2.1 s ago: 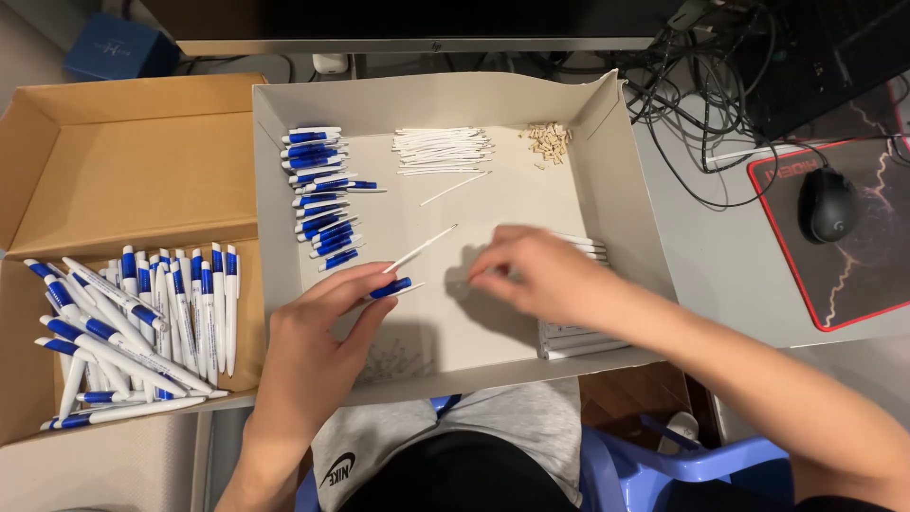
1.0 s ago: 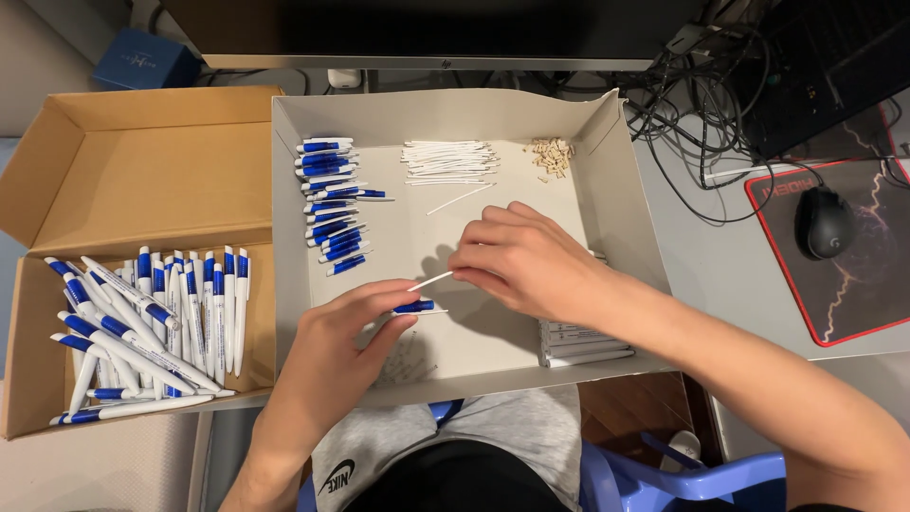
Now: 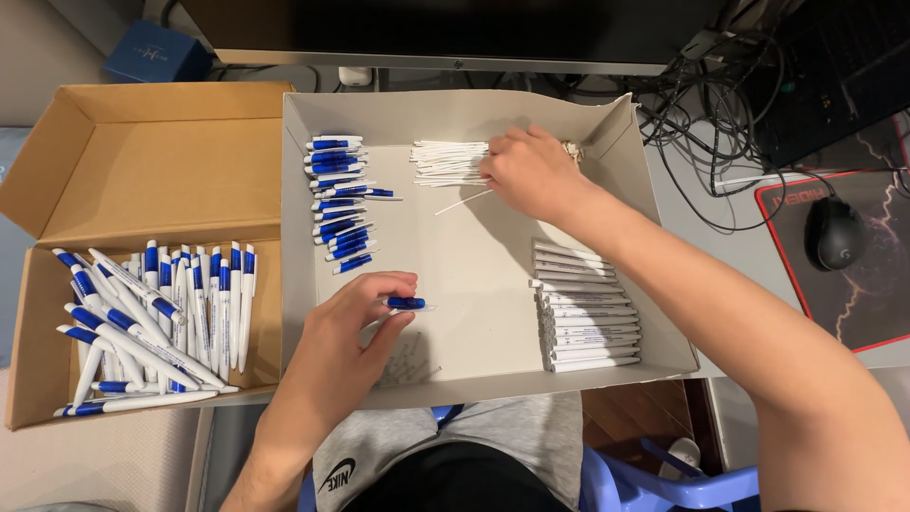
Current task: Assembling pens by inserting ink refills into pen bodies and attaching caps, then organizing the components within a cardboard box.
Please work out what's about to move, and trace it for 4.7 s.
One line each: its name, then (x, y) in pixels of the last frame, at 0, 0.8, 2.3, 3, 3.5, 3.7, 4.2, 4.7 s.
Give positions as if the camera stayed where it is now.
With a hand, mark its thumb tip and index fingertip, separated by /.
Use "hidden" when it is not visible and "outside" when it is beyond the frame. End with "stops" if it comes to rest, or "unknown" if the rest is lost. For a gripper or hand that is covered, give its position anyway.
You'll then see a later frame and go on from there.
blue and white pen cap: (405, 303) (369, 268) hidden hidden hidden hidden hidden hidden
white pen barrel: hidden hidden hidden hidden (285, 236) (467, 260) (486, 262) (486, 264)
blue and white pen cap: hidden hidden hidden hidden (187, 245) (402, 270) (424, 272) (426, 273)
left hand: (404, 314)/(414, 296) (374, 278)/(376, 255) (205, 262)/(204, 248) (252, 305)/(231, 322) (303, 263)/(281, 234) (459, 292)/(461, 262) (437, 284)/(452, 265) (414, 286)/(424, 272)
right hand: (496, 175)/(499, 184) (390, 328)/(388, 323) (478, 270)/(458, 265) (415, 339)/(387, 343) (507, 242)/(487, 245) (498, 260)/(472, 231) (499, 264)/(487, 261) (499, 271)/(484, 258)

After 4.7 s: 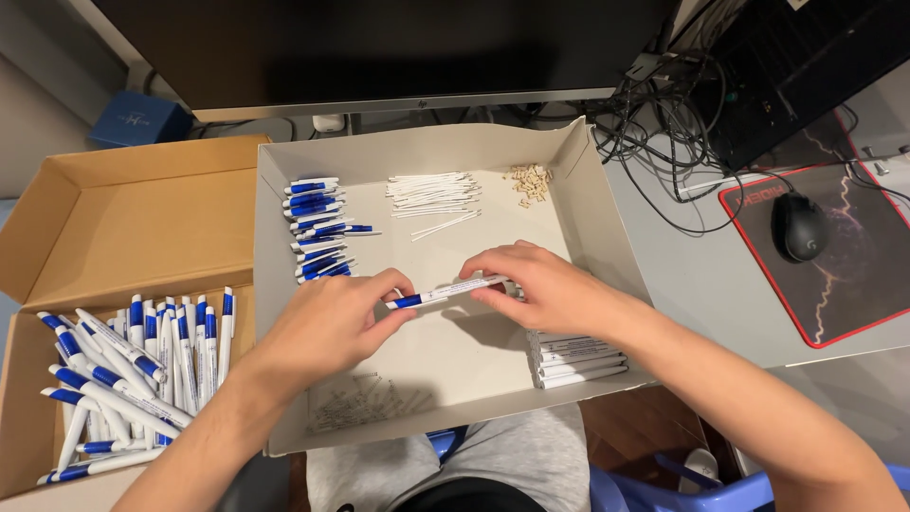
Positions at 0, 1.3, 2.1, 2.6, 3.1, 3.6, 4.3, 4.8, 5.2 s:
blue and white pen cap: (407, 302) (418, 300) (411, 296) (415, 300) (426, 307) (414, 304) stops
left hand: (396, 315)/(405, 301) (412, 310)/(417, 299) (411, 314)/(418, 290) (413, 309)/(420, 299) (409, 308)/(406, 339) (410, 313)/(416, 317) (407, 312)/(413, 321) stops
right hand: (475, 293)/(460, 281) (478, 285)/(487, 301) (478, 288)/(479, 297) (480, 290)/(490, 304) (480, 293)/(501, 305) (473, 302)/(481, 302) (476, 308)/(483, 300) (473, 305)/(487, 306) (473, 297)/(491, 313)

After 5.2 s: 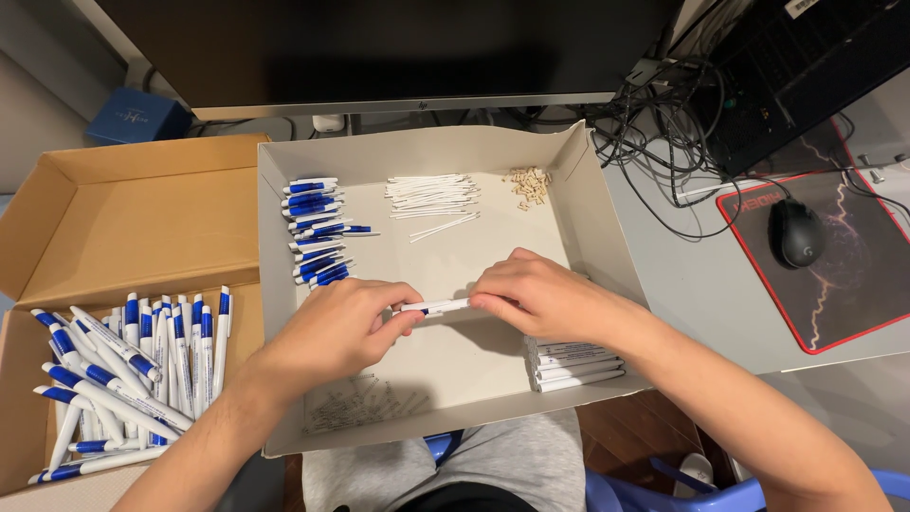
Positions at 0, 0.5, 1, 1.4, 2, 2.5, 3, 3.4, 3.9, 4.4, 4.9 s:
white pen barrel: (462, 303) (460, 305) (468, 304) (471, 305) (471, 306) (471, 305) (471, 306) (471, 308) (469, 308) (472, 300) (489, 286)
right hand: (472, 300)/(490, 315) (470, 301)/(486, 315) (470, 308)/(477, 312) (475, 315)/(485, 309) (473, 317)/(488, 313) (473, 318)/(481, 308) (473, 319)/(481, 311) (475, 316)/(478, 312) (473, 311)/(477, 317) (477, 306)/(473, 307) (492, 295)/(485, 291)

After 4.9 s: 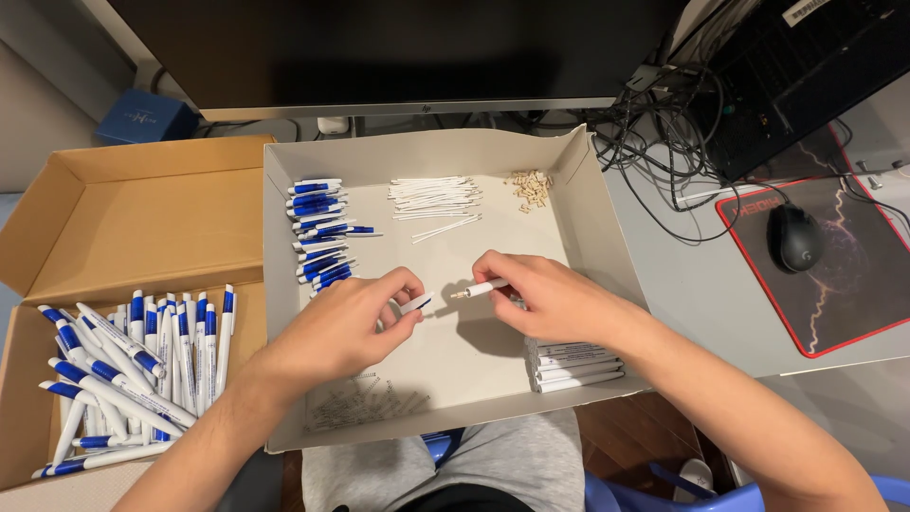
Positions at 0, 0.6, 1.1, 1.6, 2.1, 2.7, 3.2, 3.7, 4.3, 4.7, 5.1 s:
white pen barrel: (491, 286) (490, 286) (489, 289) (489, 290) (485, 293) (478, 309) (509, 293) (552, 295) (574, 362) (571, 366) hidden
blue and white pen cap: (415, 303) (414, 308) (306, 208) hidden hidden hidden hidden hidden hidden hidden hidden
thin white ink refill: hidden hidden hidden hidden hidden hidden (444, 314) (418, 312) (422, 324) (421, 325) (426, 332)
left hand: (410, 320)/(415, 310) (409, 318)/(422, 307) (294, 221)/(294, 207) (291, 238)/(297, 245) (350, 264)/(358, 246) (447, 328)/(455, 329) (397, 333)/(416, 329) (365, 346)/(384, 337) (366, 348)/(383, 346) stops
right hand: (494, 295)/(487, 291) (494, 296)/(490, 293) (489, 301)/(486, 297) (490, 301)/(488, 297) (487, 301)/(484, 298) (486, 310)/(478, 308) (513, 298)/(505, 296) (561, 305)/(546, 305) (577, 369)/(574, 362) (583, 375)/(580, 365) (520, 311)/(527, 313)

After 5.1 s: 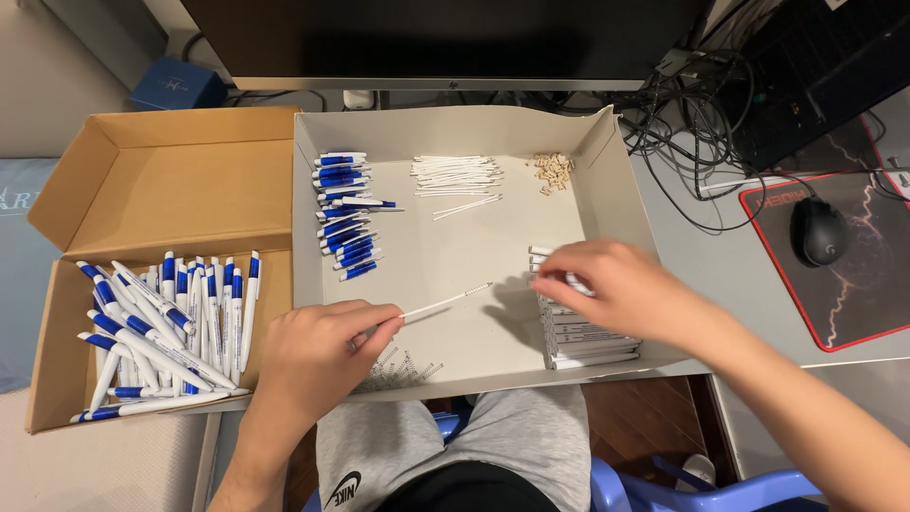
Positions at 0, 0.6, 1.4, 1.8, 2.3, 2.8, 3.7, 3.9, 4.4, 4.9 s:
thin white ink refill: (445, 302) (434, 296) (419, 275) (405, 300) (446, 214) (447, 212) hidden hidden hidden hidden
left hand: (389, 319)/(409, 316) (381, 308)/(374, 334) (364, 305)/(355, 334) (378, 312)/(380, 315) (378, 315)/(378, 312) (374, 314)/(375, 312) (371, 319)/(390, 306) (367, 327)/(388, 312) (295, 316)/(322, 302) (258, 282)/(242, 273)
right hand: (538, 285)/(544, 289) (498, 284)/(496, 295) (413, 361)/(396, 360) (429, 303)/(418, 294) (470, 199)/(471, 213) (452, 202)/(456, 199) (520, 184)/(529, 203) (587, 170)/(575, 183) (546, 226)/(549, 231) (542, 307)/(538, 306)

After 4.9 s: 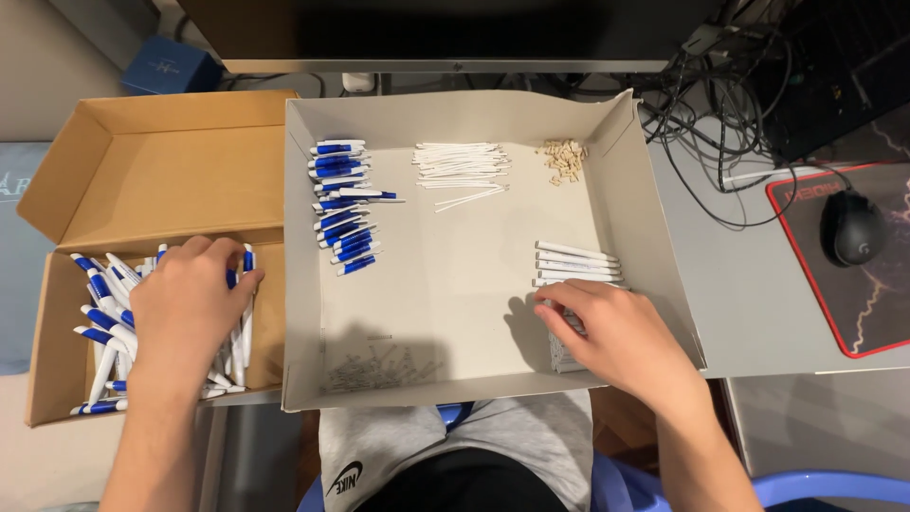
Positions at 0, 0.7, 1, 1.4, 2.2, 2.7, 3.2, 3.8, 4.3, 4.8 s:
white pen with blue cap: hidden (212, 271) (301, 287) (471, 319) (491, 317) (495, 313) (500, 305) (498, 307) (495, 312) (498, 322)
left hand: (252, 275)/(236, 266) (196, 262)/(190, 212) unknown
right hand: (545, 310)/(541, 308) (547, 314)/(541, 310) (550, 313)/(542, 309) (543, 340)/(539, 268) (537, 313)/(523, 315) (536, 312)/(527, 317) (537, 309)/(530, 307) (535, 310)/(529, 305) (539, 303)/(549, 332) (543, 311)/(542, 330)

